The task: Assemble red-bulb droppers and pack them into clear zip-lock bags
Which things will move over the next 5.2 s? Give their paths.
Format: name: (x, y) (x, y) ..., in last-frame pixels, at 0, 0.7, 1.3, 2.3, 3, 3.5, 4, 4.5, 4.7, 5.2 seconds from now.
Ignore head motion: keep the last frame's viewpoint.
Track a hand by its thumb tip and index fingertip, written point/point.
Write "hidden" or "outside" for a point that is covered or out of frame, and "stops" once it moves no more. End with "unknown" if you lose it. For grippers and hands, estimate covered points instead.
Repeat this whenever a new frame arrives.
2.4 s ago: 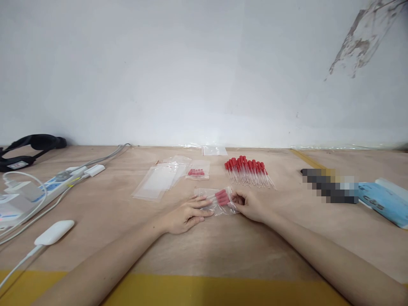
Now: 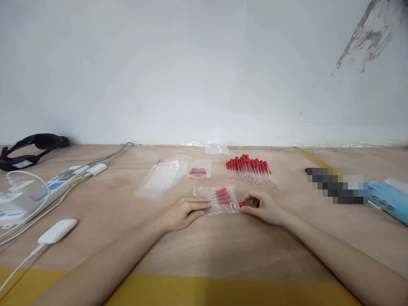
clear zip-lock bag: (217, 201) (217, 201) (217, 200) (221, 203) (219, 165) (211, 169) stops
clear zip-lock bag: hidden hidden hidden hidden (159, 177) (159, 177) (217, 206) (217, 208) stops
red-bulb dropper: (235, 206) (220, 204) (219, 206) hidden hidden hidden hidden hidden hidden hidden
red-bulb dropper: hidden hidden hidden hidden hidden hidden (241, 166) (239, 163) (248, 158) (250, 191)
right hand: (241, 208)/(243, 205) (234, 207)/(237, 211) (234, 205)/(235, 208) (234, 194)/(239, 198) (223, 163)/(224, 160) (224, 186)/(225, 187) (240, 157)/(237, 157) (236, 155)/(237, 157) (249, 149)/(251, 151) (257, 182)/(259, 185)

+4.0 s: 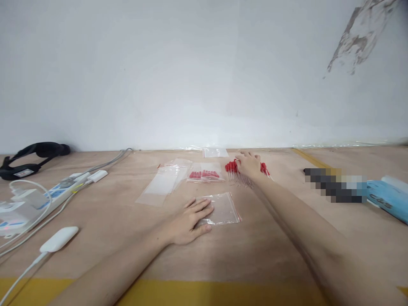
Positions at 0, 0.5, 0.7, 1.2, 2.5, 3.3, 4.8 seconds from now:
red-bulb dropper: (240, 168) (238, 165) (246, 160) (249, 193) (227, 215) (225, 221) (225, 221)
red-bulb dropper: hidden hidden hidden hidden hidden (238, 175) (239, 205)
left hand: (210, 229)/(217, 208) (207, 222)/(215, 209) (206, 220)/(216, 207) (207, 221)/(214, 205) (207, 228)/(214, 209) (206, 222)/(214, 216) (207, 224)/(213, 208)
right hand: (238, 160)/(236, 160) (235, 157)/(236, 159) (247, 152)/(249, 153) (256, 183)/(258, 186) (241, 217)/(240, 216) (240, 178)/(239, 178) (248, 198)/(248, 197)

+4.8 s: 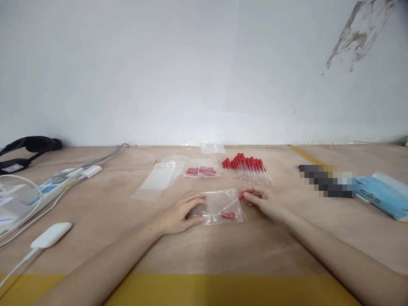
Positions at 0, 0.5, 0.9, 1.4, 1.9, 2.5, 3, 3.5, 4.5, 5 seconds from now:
red-bulb dropper: (235, 201) (221, 212) stops
red-bulb dropper: hidden hidden hidden (231, 169) (250, 183) (230, 203) (219, 207) stops
red-bulb dropper: hidden hidden hidden hidden hidden hidden hidden (230, 168) (238, 196) (226, 201)
right hand: (244, 194)/(244, 193) (232, 210)/(237, 213) (240, 189)/(240, 190) (227, 167)/(230, 160) (248, 178)/(252, 168) (238, 205)/(237, 201) (240, 193)/(238, 194) (227, 168)/(228, 163) (243, 189)/(247, 187) (234, 201)/(234, 201)

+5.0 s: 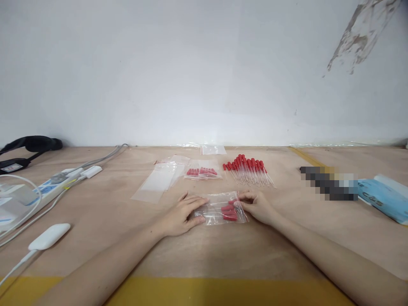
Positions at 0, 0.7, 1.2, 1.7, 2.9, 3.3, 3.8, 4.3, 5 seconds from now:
clear zip-lock bag: (221, 209) (222, 208) (221, 209) (222, 209) (220, 207) (221, 208) (227, 162) (214, 172) (215, 171)
clear zip-lock bag: hidden hidden hidden hidden hidden (149, 185) (149, 185) (149, 185) (208, 206)
red-bulb dropper: hidden (227, 172) (227, 170) (248, 187) (218, 198) hidden hidden hidden hidden
left hand: (204, 219)/(211, 200) (204, 220)/(211, 204) (204, 221)/(211, 205) (205, 220)/(211, 204) (205, 219)/(211, 200) (204, 219)/(211, 203) (168, 184)/(162, 176) (161, 184)/(161, 187) (204, 220)/(210, 203)
right hand: (235, 203)/(235, 203) (230, 175)/(229, 174) (227, 171)/(228, 158) (249, 183)/(256, 178) (232, 197)/(227, 200) (229, 199)/(227, 200) (232, 158)/(232, 158) (221, 173)/(225, 174) (227, 168)/(230, 169)

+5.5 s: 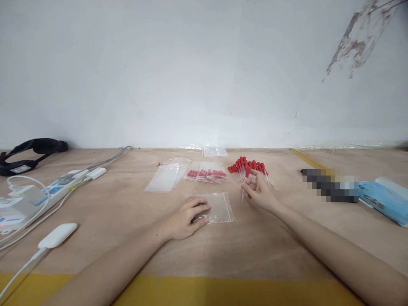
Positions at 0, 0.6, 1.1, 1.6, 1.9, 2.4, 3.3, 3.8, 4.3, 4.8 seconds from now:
clear zip-lock bag: (211, 208) (213, 207) (213, 206) (218, 208) (217, 207) stops
red-bulb dropper: (245, 181) (236, 197) (228, 204) (230, 206) (227, 208) (223, 210) (224, 216) stops
red-bulb dropper: hidden hidden hidden hidden hidden hidden (233, 174) (245, 180) (237, 200) (226, 206)
right hand: (242, 184)/(246, 172) (241, 190)/(242, 187) (234, 207)/(232, 204) (235, 205)/(233, 205) (238, 203)/(234, 201) (235, 208)/(236, 208) (230, 172)/(233, 173) (242, 176)/(247, 169) (246, 193)/(245, 193) (238, 204)/(238, 197)

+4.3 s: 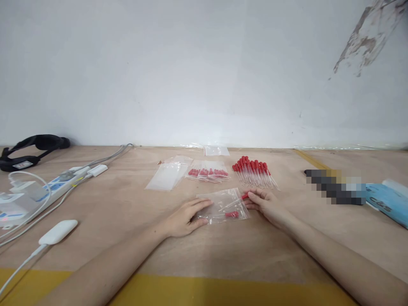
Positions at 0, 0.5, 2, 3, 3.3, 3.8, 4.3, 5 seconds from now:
red-bulb dropper: (238, 200) (228, 206) (223, 211) (223, 211) (223, 211) hidden hidden hidden
red-bulb dropper: hidden hidden (246, 162) (239, 197) (231, 202) (224, 208) stops
red-bulb dropper: hidden hidden hidden (235, 181) (235, 181) (235, 181) (235, 181) (249, 188)
right hand: (247, 193)/(246, 193) (239, 204)/(239, 197) (244, 156)/(244, 157) (250, 192)/(252, 192) (243, 204)/(239, 199) (235, 201)/(239, 206) (236, 184)/(235, 177) (247, 187)/(257, 183)

